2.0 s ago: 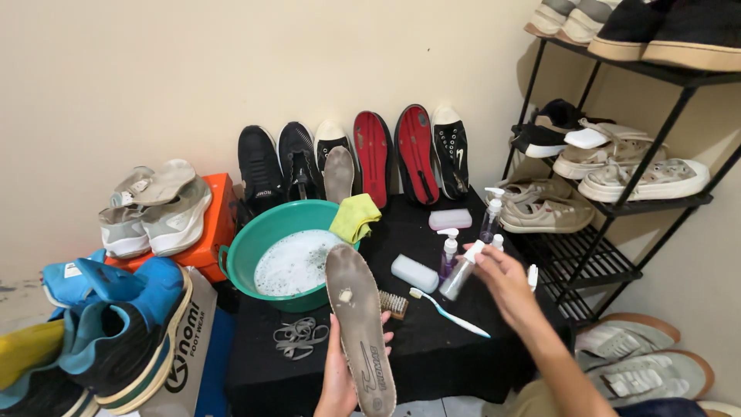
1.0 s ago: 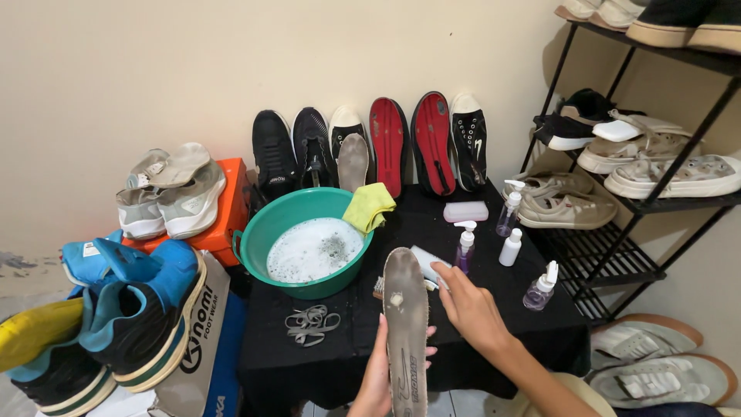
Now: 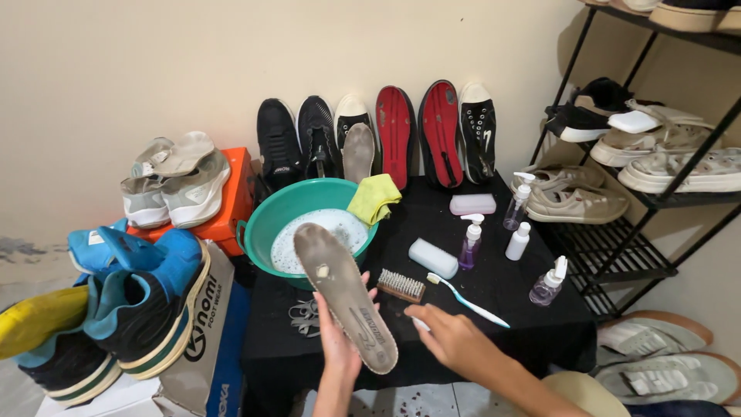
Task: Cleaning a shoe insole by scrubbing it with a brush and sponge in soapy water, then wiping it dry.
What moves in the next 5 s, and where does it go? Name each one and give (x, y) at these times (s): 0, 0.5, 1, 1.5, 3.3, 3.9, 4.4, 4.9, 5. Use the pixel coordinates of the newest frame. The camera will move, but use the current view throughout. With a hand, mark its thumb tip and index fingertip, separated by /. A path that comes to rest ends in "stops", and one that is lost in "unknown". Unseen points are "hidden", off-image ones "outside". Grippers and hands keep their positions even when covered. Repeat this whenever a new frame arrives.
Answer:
long grey-brown insole: (345, 298) (350, 300) (364, 302) (416, 255) (433, 138) stops
slim clear spray bottle: (424, 329) (507, 255) (489, 277) (447, 282) stops
grey shoelace: (304, 317) (304, 317) (304, 317) (304, 317) (304, 317) (304, 317) (290, 286) (289, 273) (287, 251)
left hand: (314, 295)/(350, 270) (320, 295)/(355, 273) (337, 293)/(369, 277) (383, 247)/(430, 233) (352, 346)/(335, 339) (306, 307)/(290, 280) (297, 299)/(299, 290) (304, 279)/(308, 266) (302, 258)/(302, 244)
right hand: (421, 334)/(409, 313) (498, 257)/(508, 247) (485, 278)/(487, 260) (446, 281)/(448, 286) (483, 140)/(491, 131) (366, 305)/(364, 295) (352, 280)/(353, 270) (323, 277)/(314, 268) (315, 256)/(315, 238)

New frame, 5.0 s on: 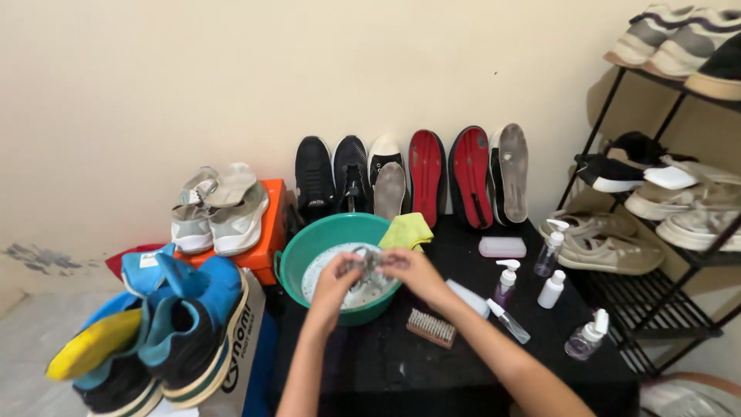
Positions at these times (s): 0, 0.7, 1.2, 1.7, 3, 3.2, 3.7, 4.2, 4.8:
grey shoelace: (368, 266) (366, 259) (369, 266) (363, 270) (365, 267) (350, 248) (365, 259) (355, 245) (365, 259)
left hand: (363, 275)/(364, 260) (353, 265)/(355, 250) (342, 278)/(348, 249) (359, 260)/(365, 259) (366, 271)/(367, 265) (315, 260)/(321, 255) (368, 271)/(358, 245) (334, 254)/(334, 256) (368, 267)/(359, 251)
right hand: (376, 273)/(375, 255) (380, 249)/(377, 240) (383, 238)/(377, 232) (369, 273)/(365, 260) (371, 264)/(371, 262) (386, 250)/(382, 252) (368, 250)/(369, 249) (375, 243)/(378, 247) (370, 257)/(367, 252)

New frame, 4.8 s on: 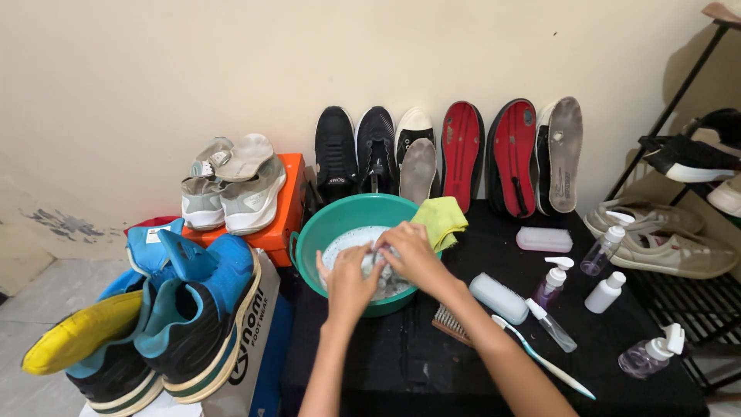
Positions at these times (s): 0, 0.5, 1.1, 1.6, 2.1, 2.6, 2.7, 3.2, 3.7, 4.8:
grey shoelace: (377, 259) (365, 241) (367, 246) (367, 247) (375, 251) (375, 239) (396, 255) (379, 246) (380, 252) (390, 276)
left hand: (380, 265)/(371, 247) (312, 252)/(315, 247) (343, 252)/(347, 251) (304, 267)/(302, 241) (353, 257)/(357, 254) (328, 258)/(330, 245) (360, 274)/(350, 229) (361, 250)/(369, 243) (333, 262)/(331, 238) (390, 283)/(386, 257)
right hand: (382, 254)/(380, 249) (412, 237)/(409, 239) (396, 241)/(390, 244) (420, 231)/(416, 231) (400, 250)/(401, 252) (427, 224)/(428, 228) (417, 233)/(417, 236) (398, 242)/(402, 249) (413, 237)/(418, 245) (462, 277)/(476, 269)

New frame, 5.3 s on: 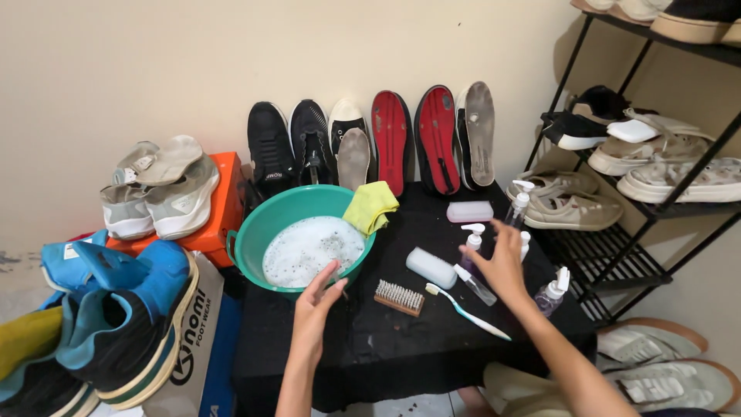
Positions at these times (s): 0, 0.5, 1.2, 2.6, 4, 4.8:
grey shoelace: (342, 285) (348, 281) (346, 287) (353, 293) (348, 286) (361, 284)
purple pump bottle: (471, 248) (474, 242) (386, 288) (386, 284) (480, 243) (469, 243)
left hand: (342, 287)/(338, 264) (350, 294)/(343, 257) (352, 312)/(335, 254) (359, 319)/(343, 258) (358, 308)/(332, 252) (371, 309)/(350, 253)
right hand: (462, 248)/(494, 220) (460, 241)/(470, 231) (377, 297)/(362, 272) (374, 288)/(364, 268) (471, 235)/(487, 214) (375, 301)/(374, 299)

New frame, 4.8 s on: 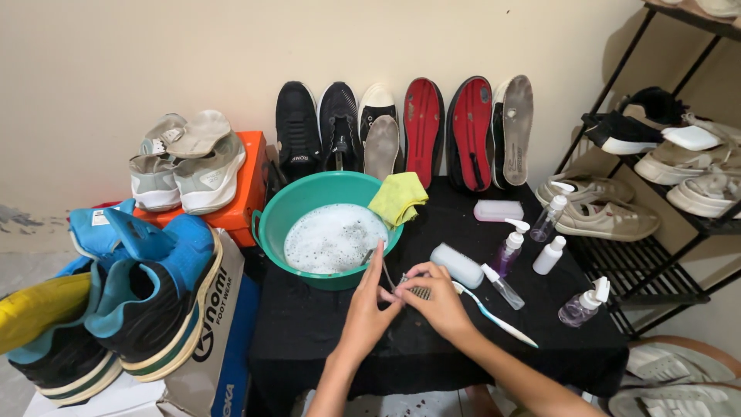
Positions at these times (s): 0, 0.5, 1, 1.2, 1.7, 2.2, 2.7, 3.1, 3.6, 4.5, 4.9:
grey shoelace: (389, 278) (394, 283) (379, 283) (375, 283) (383, 295) (382, 293) (373, 285) (373, 275) (345, 252) (369, 287) (368, 277)
wooden scrub brush: (420, 292) (420, 292) (417, 289) (417, 296) (406, 285) (406, 276) (397, 272) (396, 264) (411, 252) (413, 254) (405, 259)
left hand: (400, 305)/(382, 244) (404, 312)/(380, 247) (389, 312)/(368, 250) (382, 313)/(364, 248) (384, 321)/(374, 258) (381, 317)/(391, 285) (376, 312)/(371, 257) (365, 303)/(362, 250) (354, 270)/(342, 236) (369, 288)/(370, 257) (375, 296)/(367, 250)
right hand: (401, 296)/(400, 294) (410, 270)/(395, 274) (407, 297)/(428, 274) (430, 315)/(427, 289) (402, 294)/(381, 280) (400, 279)/(382, 266) (395, 289)/(387, 262) (398, 279)/(395, 254) (415, 256)/(414, 238) (419, 258)/(419, 239) (405, 275)/(404, 253)

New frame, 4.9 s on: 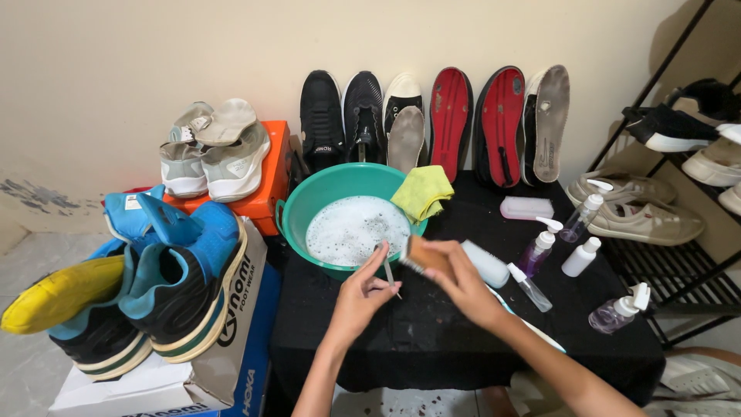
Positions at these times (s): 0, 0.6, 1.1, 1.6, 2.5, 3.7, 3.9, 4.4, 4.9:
grey shoelace: (389, 273) (394, 291) (392, 275) (389, 275) (385, 279) (362, 241) (366, 249) (378, 265) (381, 268)
wooden scrub brush: (428, 257) (410, 271) (417, 263) (418, 253) (403, 263) (429, 236) (431, 235) (419, 238) (420, 234)
left hand: (396, 293)/(389, 246) (397, 298)/(388, 245) (398, 300)/(384, 242) (394, 299)/(380, 243) (389, 297)/(373, 242) (364, 249)/(357, 227) (374, 257)/(366, 231) (385, 284)/(372, 233) (384, 287)/(371, 234)
right hand: (428, 273)/(427, 250) (416, 289)/(404, 266) (424, 280)/(415, 257) (420, 271)/(412, 250) (408, 277)/(400, 258) (427, 249)/(423, 225) (429, 249)/(425, 226) (419, 256)/(415, 230) (420, 252)/(417, 227)

